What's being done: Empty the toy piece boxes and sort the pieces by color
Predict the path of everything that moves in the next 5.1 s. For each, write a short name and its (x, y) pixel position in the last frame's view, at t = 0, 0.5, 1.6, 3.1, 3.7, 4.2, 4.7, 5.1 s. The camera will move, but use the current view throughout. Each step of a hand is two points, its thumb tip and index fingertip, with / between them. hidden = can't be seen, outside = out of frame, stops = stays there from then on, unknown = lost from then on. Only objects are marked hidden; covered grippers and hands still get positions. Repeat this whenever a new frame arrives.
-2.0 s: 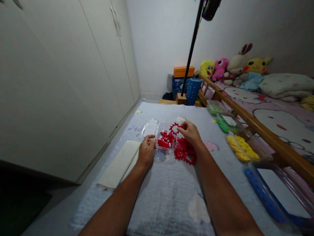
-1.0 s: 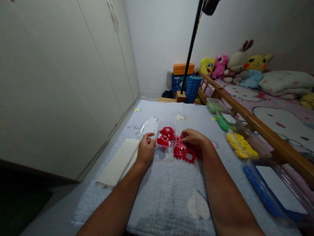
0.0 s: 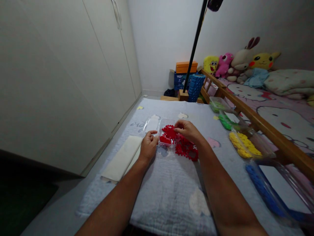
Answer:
small red rod piece: hidden hidden hidden (189, 141) (181, 138) (173, 140) hidden hidden
right hand: (175, 129)/(175, 129) (185, 136)/(184, 133) (189, 138)/(188, 138) (187, 143)/(186, 141) (182, 138)/(177, 133) (178, 143)/(173, 143) (184, 144)/(182, 143) (180, 150)/(179, 145)

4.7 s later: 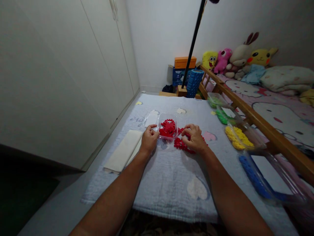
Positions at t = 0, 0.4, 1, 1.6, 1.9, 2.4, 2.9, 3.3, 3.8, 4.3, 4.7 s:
small red rod piece: hidden hidden hidden hidden hidden hidden hidden (191, 133) (192, 133) (179, 126) hidden
small red rod piece: hidden (181, 141) (181, 140) (176, 132) hidden hidden hidden hidden hidden hidden hidden
right hand: (182, 137)/(181, 136) (178, 143)/(178, 139) (181, 143)/(178, 140) (178, 134)/(177, 131) (183, 134)/(181, 133) (183, 143)/(183, 142) (180, 133)/(177, 128) (195, 130)/(192, 127) (193, 135)/(191, 134) (182, 128)/(179, 126) (182, 122)/(178, 121)

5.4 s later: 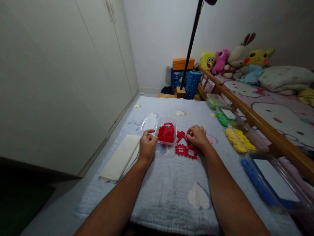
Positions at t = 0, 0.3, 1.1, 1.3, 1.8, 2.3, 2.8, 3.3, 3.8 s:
small red rod piece: hidden hidden hidden hidden (185, 134) (186, 128) (171, 125) hidden hidden
right hand: (188, 136)/(187, 135) (179, 137)/(178, 133) (178, 128)/(176, 123) (184, 129)/(182, 126) (182, 134)/(184, 134) (183, 128)/(182, 127) (174, 125)/(171, 118) (182, 135)/(183, 137) (184, 136)/(184, 137)

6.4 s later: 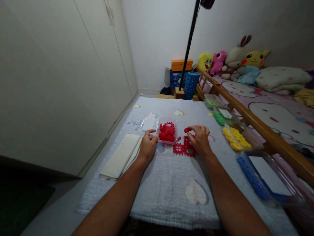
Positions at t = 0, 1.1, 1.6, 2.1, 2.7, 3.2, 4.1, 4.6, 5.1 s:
red window grid piece: (179, 149) (179, 149) (179, 149) (179, 149) (179, 149) (179, 149) (175, 135) (167, 131) hidden
small red rod piece: (178, 140) (178, 140) (180, 137) (172, 134) (169, 134) hidden hidden hidden hidden
right hand: (188, 133)/(186, 131) (181, 141)/(177, 139) (184, 137)/(180, 137) (176, 136)/(173, 133) (179, 141)/(170, 135) (187, 139)/(183, 137) (179, 132)/(180, 133) (176, 128)/(175, 129) (199, 138)/(197, 135)

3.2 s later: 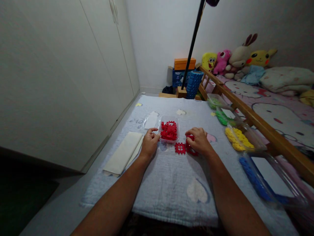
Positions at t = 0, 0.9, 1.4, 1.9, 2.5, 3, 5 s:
red window grid piece: (180, 148) (177, 134) (169, 130) hidden hidden hidden hidden
red toothed lattice piece: hidden hidden hidden (197, 142) (193, 140) (173, 126) (169, 127)
right hand: (189, 138)/(185, 136) (182, 131)/(183, 132) (179, 127)/(177, 128) (201, 138)/(199, 134) (195, 137)/(197, 137) (176, 124)/(178, 123) (185, 131)/(181, 130)

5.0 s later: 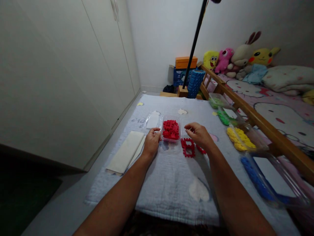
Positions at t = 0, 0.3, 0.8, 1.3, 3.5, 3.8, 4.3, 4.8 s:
red square frame piece: (189, 151) (189, 151) (189, 151) (189, 151) (189, 151) (189, 151) (190, 153) (187, 137)
red square frame piece: (187, 143) (187, 143) (189, 145) (181, 128) (170, 128) hidden hidden hidden
red toothed flat piece: (202, 149) (202, 149) (202, 149) (202, 149) (172, 130) (171, 130) hidden hidden
right hand: (187, 131)/(183, 130) (194, 141)/(191, 139) (194, 143)/(191, 142) (185, 128)/(186, 126) (175, 129)/(174, 129) (182, 131)/(181, 132) (191, 150)/(191, 150) (188, 135)/(188, 136)

